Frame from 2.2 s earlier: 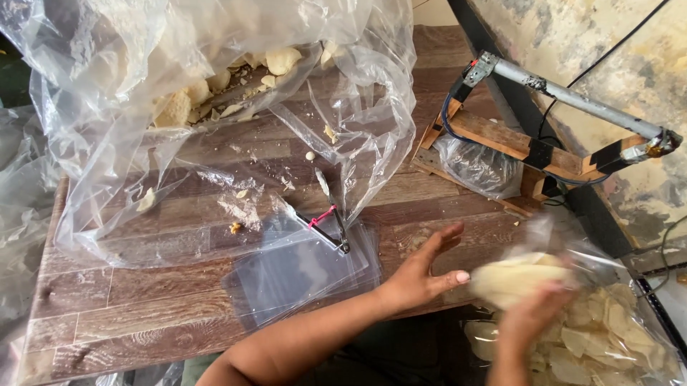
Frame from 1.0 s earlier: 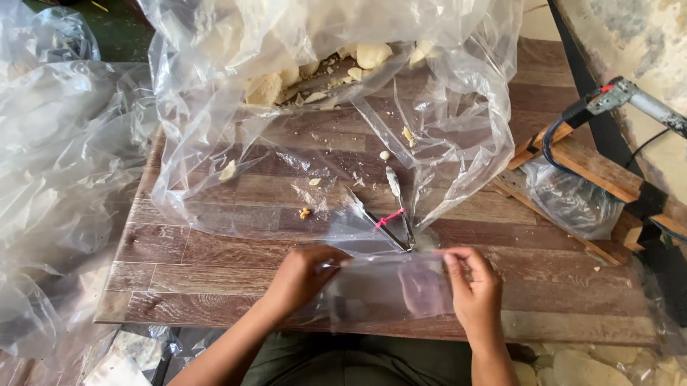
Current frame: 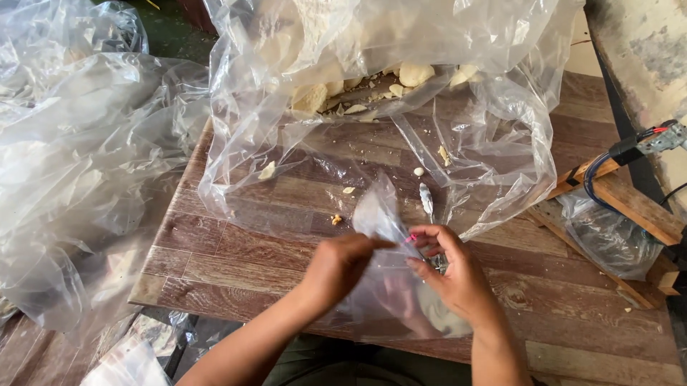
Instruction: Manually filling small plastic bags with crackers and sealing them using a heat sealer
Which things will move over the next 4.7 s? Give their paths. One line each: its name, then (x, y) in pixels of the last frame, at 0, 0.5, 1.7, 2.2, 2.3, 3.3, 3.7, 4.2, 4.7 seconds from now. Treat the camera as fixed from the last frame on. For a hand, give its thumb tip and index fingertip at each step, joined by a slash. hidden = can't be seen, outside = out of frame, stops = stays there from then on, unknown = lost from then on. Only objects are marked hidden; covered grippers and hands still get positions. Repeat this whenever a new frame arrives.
small clear cracker bag: (380, 222) (333, 175) (330, 165) (336, 168) (335, 171) (337, 183) (340, 187) (336, 189) (333, 187)
metal tongs with pink band: (423, 228) (428, 211) hidden hidden hidden (331, 121) (402, 120) (420, 147) (444, 186)
left hand: (371, 250)/(390, 246) (322, 183)/(325, 183) (336, 216)/(341, 201) (338, 217)/(343, 202) (337, 216)/(344, 201) (338, 212)/(344, 197) (337, 212)/(344, 197) (334, 209)/(340, 194) (329, 202)/(336, 192)
right hand: (411, 259)/(417, 231) (423, 234)/(443, 191) (355, 68)/(357, 78) (342, 84)/(344, 91) (339, 84)/(341, 91) (339, 122)/(331, 107) (407, 135)/(403, 102) (421, 164)/(424, 128) (424, 205)/(457, 170)

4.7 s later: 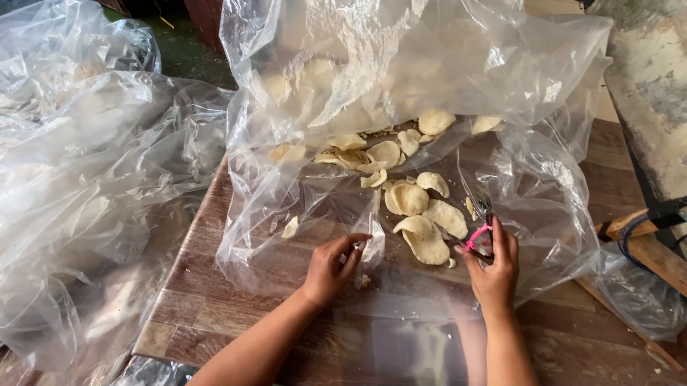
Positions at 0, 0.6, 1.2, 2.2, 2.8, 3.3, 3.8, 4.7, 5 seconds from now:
small clear cracker bag: (371, 238) (372, 232) (373, 231) (374, 232) (371, 230) (377, 237) (362, 227) (380, 226) (395, 241)
metal tongs with pink band: (477, 231) (485, 236) (488, 236) (484, 240) (482, 248) (483, 247) (490, 270) (480, 215) (454, 257)
curved cracker: (414, 226) (414, 226) (414, 226) (414, 226) (414, 226) (434, 213) (432, 259) (374, 221) hidden
cupped cracker: (411, 198) (411, 198) (411, 198) (411, 198) (411, 198) (411, 198) (411, 198) (443, 177) (408, 221)
left hand: (361, 248)/(369, 237) (358, 247)/(363, 233) (354, 243)/(358, 229) (353, 243)/(357, 230) (353, 241)/(359, 232) (366, 242)/(374, 226) (408, 242)/(395, 232) (369, 212)/(370, 205) (390, 229)/(393, 215)
right hand: (454, 248)/(494, 216) (459, 249)/(500, 221) (465, 254)/(504, 225) (462, 256)/(498, 225) (460, 265)/(488, 224) (483, 265)/(484, 242) (522, 271)/(513, 264) (483, 237)/(483, 206) (463, 281)/(454, 244)

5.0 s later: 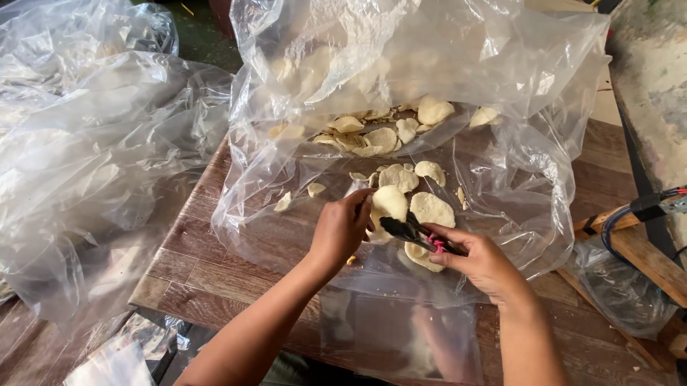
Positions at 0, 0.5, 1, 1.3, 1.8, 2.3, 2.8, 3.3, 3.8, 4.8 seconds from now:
small clear cracker bag: (370, 218) (361, 210) (358, 209) (368, 225) (349, 217) (358, 226) (366, 219) (356, 239) (326, 219) (343, 282)
metal tongs with pink band: (426, 237) (449, 213) (465, 191) (456, 227) (473, 230) (484, 218) (466, 230) (428, 249) (449, 158) (436, 235)
cupped cracker: (390, 205) (364, 206) (360, 205) hidden hidden hidden hidden hidden hidden hidden
left hand: (366, 206)/(371, 194) (350, 186)/(361, 182) (350, 184)/(358, 180) (370, 202)/(374, 200) (335, 184)/(350, 182) (354, 199)/(365, 195) (359, 193)/(368, 187) (360, 217)/(365, 190) (333, 218)/(331, 191) (336, 281)/(368, 258)
right hand: (431, 259)/(428, 226) (451, 240)/(454, 196) (476, 208)/(477, 180) (486, 240)/(459, 205) (492, 232)/(475, 197) (487, 238)/(486, 205) (474, 259)/(463, 213) (454, 262)/(436, 238) (449, 182)/(460, 146) (463, 236)/(444, 226)

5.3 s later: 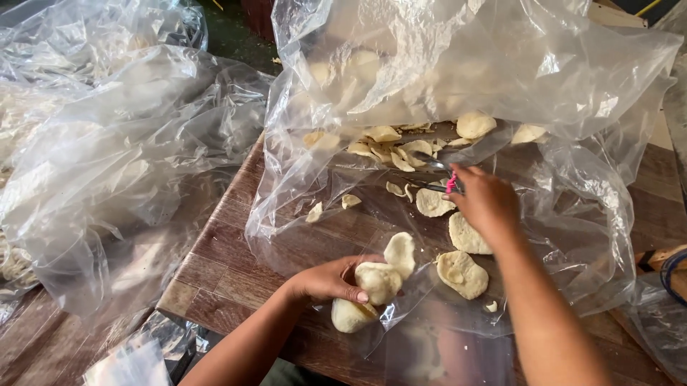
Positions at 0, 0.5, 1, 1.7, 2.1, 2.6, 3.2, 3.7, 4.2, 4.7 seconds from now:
small clear cracker bag: (374, 292) (362, 298) (362, 311) (359, 313) (361, 313) (361, 313) (361, 314) (360, 298) (387, 275) (354, 252)
metal tongs with pink band: (440, 178) (430, 205) (408, 213) (387, 221) (376, 213) (352, 209) (341, 221) (436, 203) (479, 256) (490, 177)
left hand: (367, 302)/(394, 262) (344, 309)/(381, 278) (349, 321)/(394, 292) (351, 323)/(401, 292) (351, 321)/(400, 292) (350, 323)/(401, 292) (352, 320)/(401, 289) (360, 301)/(401, 263) (393, 303)/(401, 251) (360, 252)/(364, 205)
right hand: (454, 199)/(452, 166) (432, 227)/(440, 200) (418, 231)/(416, 210) (398, 241)/(394, 218) (388, 231)/(383, 210) (366, 231)/(360, 207) (356, 237)/(352, 221) (450, 221)/(442, 199) (510, 280)/(490, 237) (493, 207)/(505, 162)

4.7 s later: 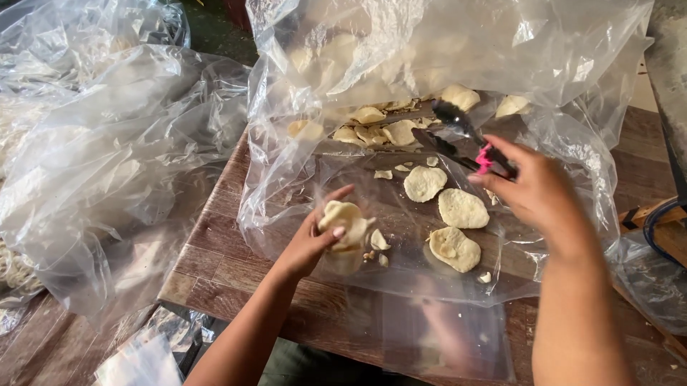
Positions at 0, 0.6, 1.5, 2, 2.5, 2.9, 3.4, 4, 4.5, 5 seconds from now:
small clear cracker bag: (346, 234) (346, 247) (385, 263) (406, 281) (493, 320) (569, 375) (658, 327) outside outside (654, 326)
metal tongs with pink band: (472, 151) (407, 137) (511, 223) (488, 268) stops
left hand: (351, 232)/(353, 188) (344, 238)/(362, 202) (393, 275)/(396, 226) (414, 271)/(423, 241) (480, 295)/(494, 277) (571, 319)/(583, 318) (673, 300)/outside outside outside (650, 289)/(644, 284)
right hand: (476, 179)/(486, 135) (420, 152)/(417, 136) (534, 255)/(523, 207) (481, 280)/(515, 240) (544, 316)/(543, 299) (657, 377)/(658, 367) outside outside outside outside

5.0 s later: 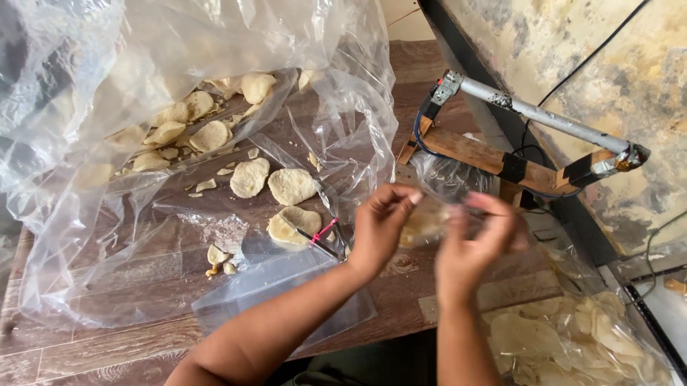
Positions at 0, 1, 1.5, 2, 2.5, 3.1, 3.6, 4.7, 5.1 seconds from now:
small clear cracker bag: (429, 220) (482, 323) hidden hidden hidden hidden hidden hidden hidden
small clear plastic bag: hidden (295, 315) (295, 315) (278, 305) (282, 307) (270, 299) (216, 271) (167, 209) (168, 201)
metal tongs with pink band: (324, 231) (324, 231) (324, 231) (324, 231) (324, 231) (324, 231) (324, 231) (332, 221) (341, 208)
left hand: (416, 193)/(414, 190) (458, 334)/(442, 267) (349, 345)/(353, 321) (289, 347)/(292, 310) (290, 329)/(294, 309) (276, 332)/(280, 295) (229, 256)/(228, 272) (203, 221)/(203, 204) (203, 213)/(207, 198)
right hand: (475, 197)/(478, 199) (502, 329)/(505, 311) (490, 308)/(488, 298) (315, 325)/(313, 307) (314, 314)/(317, 311) (317, 295)/(319, 293) (290, 254)/(296, 239) (339, 241)/(349, 206) (346, 229)/(354, 215)

